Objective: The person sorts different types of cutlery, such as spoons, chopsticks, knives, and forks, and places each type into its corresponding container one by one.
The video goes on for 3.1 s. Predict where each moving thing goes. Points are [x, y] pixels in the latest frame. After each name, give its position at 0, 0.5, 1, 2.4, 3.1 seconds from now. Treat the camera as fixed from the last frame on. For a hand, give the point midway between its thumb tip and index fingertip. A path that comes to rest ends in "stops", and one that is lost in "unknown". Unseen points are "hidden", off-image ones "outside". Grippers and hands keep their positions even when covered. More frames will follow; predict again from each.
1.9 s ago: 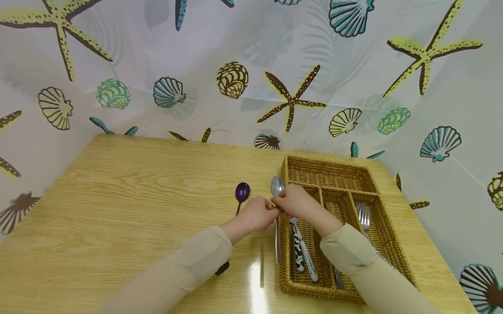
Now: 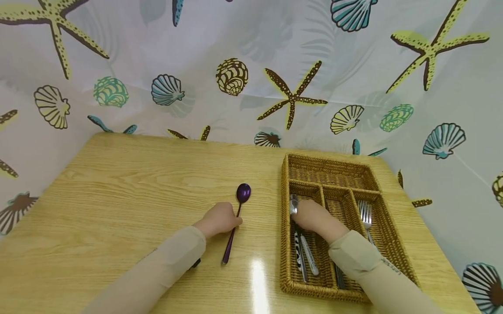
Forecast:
purple spoon: [236, 223] [241, 219] [250, 216] [292, 223] [307, 233]
left hand: [237, 219] [241, 214] [253, 213] [276, 213] [253, 209]
right hand: [296, 215] [300, 201] [293, 200] [291, 203] [306, 213]

